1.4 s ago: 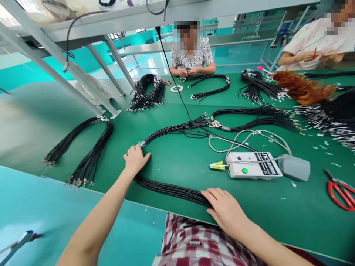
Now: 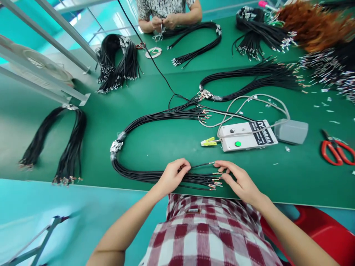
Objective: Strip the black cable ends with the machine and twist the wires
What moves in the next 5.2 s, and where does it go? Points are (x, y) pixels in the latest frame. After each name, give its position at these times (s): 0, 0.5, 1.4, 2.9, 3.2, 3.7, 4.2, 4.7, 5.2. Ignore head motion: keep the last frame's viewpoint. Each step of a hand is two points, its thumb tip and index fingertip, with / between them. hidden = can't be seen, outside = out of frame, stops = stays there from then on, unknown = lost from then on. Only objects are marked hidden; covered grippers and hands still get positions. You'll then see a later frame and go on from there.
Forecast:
black cable bundle: (118, 146) (124, 147) (128, 146) (122, 147) (122, 147) (122, 148) (122, 147) (122, 146) (118, 146)
left hand: (190, 166)/(189, 171) (210, 164)/(210, 166) (211, 162)/(204, 162) (198, 148)/(198, 152) (196, 144)/(195, 147) (196, 142)/(195, 145) (197, 140)/(198, 142) (198, 140)/(198, 143) (188, 138)/(188, 140)
right hand: (221, 175)/(215, 164) (221, 161)/(217, 161) (211, 161)/(211, 164) (212, 145)/(211, 139) (212, 144)/(212, 143) (213, 141)/(213, 138) (214, 137)/(213, 138) (243, 156)/(238, 154) (238, 160)/(235, 158)

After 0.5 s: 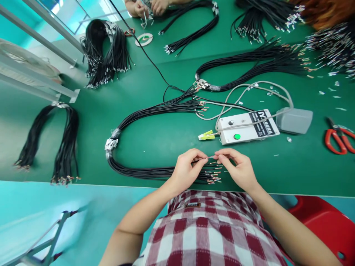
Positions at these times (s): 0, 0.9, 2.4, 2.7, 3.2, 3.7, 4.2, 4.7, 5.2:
left hand: (207, 158)/(208, 161) (208, 156)/(201, 157) (195, 143)/(195, 146) (193, 138)/(192, 141) (193, 136)/(192, 139) (194, 133)/(194, 136) (195, 134)/(195, 137) (185, 132)/(184, 134) (175, 114)/(179, 116)
right hand: (219, 155)/(215, 155) (208, 156)/(208, 159) (209, 138)/(208, 132) (209, 137)/(210, 136) (211, 134)/(210, 131) (211, 129)/(210, 131) (242, 149)/(237, 146) (237, 154)/(234, 151) (222, 166)/(217, 162)

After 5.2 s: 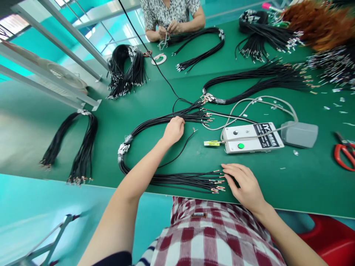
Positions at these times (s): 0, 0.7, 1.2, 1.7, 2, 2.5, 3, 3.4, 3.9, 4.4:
left hand: (183, 124)/(187, 126) (188, 151)/(189, 152) (206, 171)/(206, 170) (216, 166)/(217, 169) (216, 164)/(216, 168) (216, 164)/(215, 168) (217, 164)/(215, 169) (216, 162)/(212, 166) stops
right hand: (227, 175)/(222, 171) (228, 172)/(223, 168) (223, 172)/(215, 166) (228, 163)/(225, 163) (224, 158)/(221, 160) (223, 160)/(219, 164) (223, 157)/(218, 159) (221, 172)/(215, 164) (220, 161)/(219, 161) (220, 161)/(215, 158)

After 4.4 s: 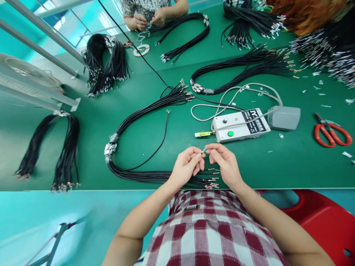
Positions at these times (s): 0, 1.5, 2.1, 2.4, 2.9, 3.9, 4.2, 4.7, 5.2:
left hand: (205, 152)/(203, 156) (204, 149)/(203, 152) (190, 136)/(189, 139) (191, 135)/(190, 138) (193, 134)/(192, 136) (163, 114)/(162, 114) (159, 117)/(155, 111) (200, 165)/(200, 164) (199, 155)/(201, 158)
right hand: (210, 150)/(205, 148) (212, 151)/(210, 149) (208, 132)/(208, 134) (206, 130)/(207, 135) (207, 134)/(205, 131) (228, 154)/(226, 150) (225, 157)/(222, 153) (219, 161)/(213, 158) (203, 147)/(202, 148)

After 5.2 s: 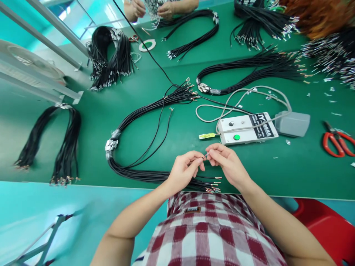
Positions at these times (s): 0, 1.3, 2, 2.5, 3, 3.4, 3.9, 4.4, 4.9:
left hand: (204, 157)/(205, 160) (203, 156)/(202, 159) (206, 161)/(207, 157) (203, 159)/(204, 161) (205, 154)/(201, 158) (204, 151)/(200, 156) (194, 139)/(193, 142) (195, 135)/(194, 138) (196, 135)/(196, 138)
right hand: (209, 149)/(207, 150) (211, 151)/(208, 154) (203, 157)/(204, 161) (204, 158)/(208, 162) (205, 160)/(206, 156) (211, 155)/(210, 152) (213, 131)/(213, 135) (214, 132)/(213, 136) (216, 131)/(213, 135)

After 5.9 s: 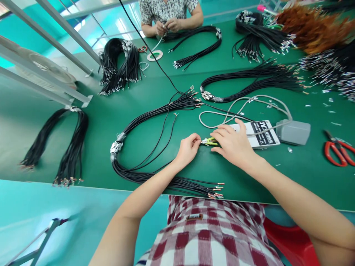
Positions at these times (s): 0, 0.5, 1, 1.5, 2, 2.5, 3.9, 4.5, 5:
black cable bundle: (117, 147) (119, 146) (116, 147) (117, 147) (122, 147) (122, 148) (124, 147) stops
left hand: (200, 141)/(201, 143) (197, 142)/(199, 144) (182, 149)/(183, 148) (167, 127)/(168, 127) (211, 166)/(212, 165) (206, 165)/(209, 168) (207, 165)/(206, 170) stops
right hand: (216, 143)/(214, 137) (242, 157)/(240, 157) (229, 173)/(226, 171) (230, 169)/(228, 166) (227, 168)/(225, 165) (219, 156)/(215, 158) (213, 165)/(211, 166) (216, 159)/(214, 161) (215, 161)/(215, 161)

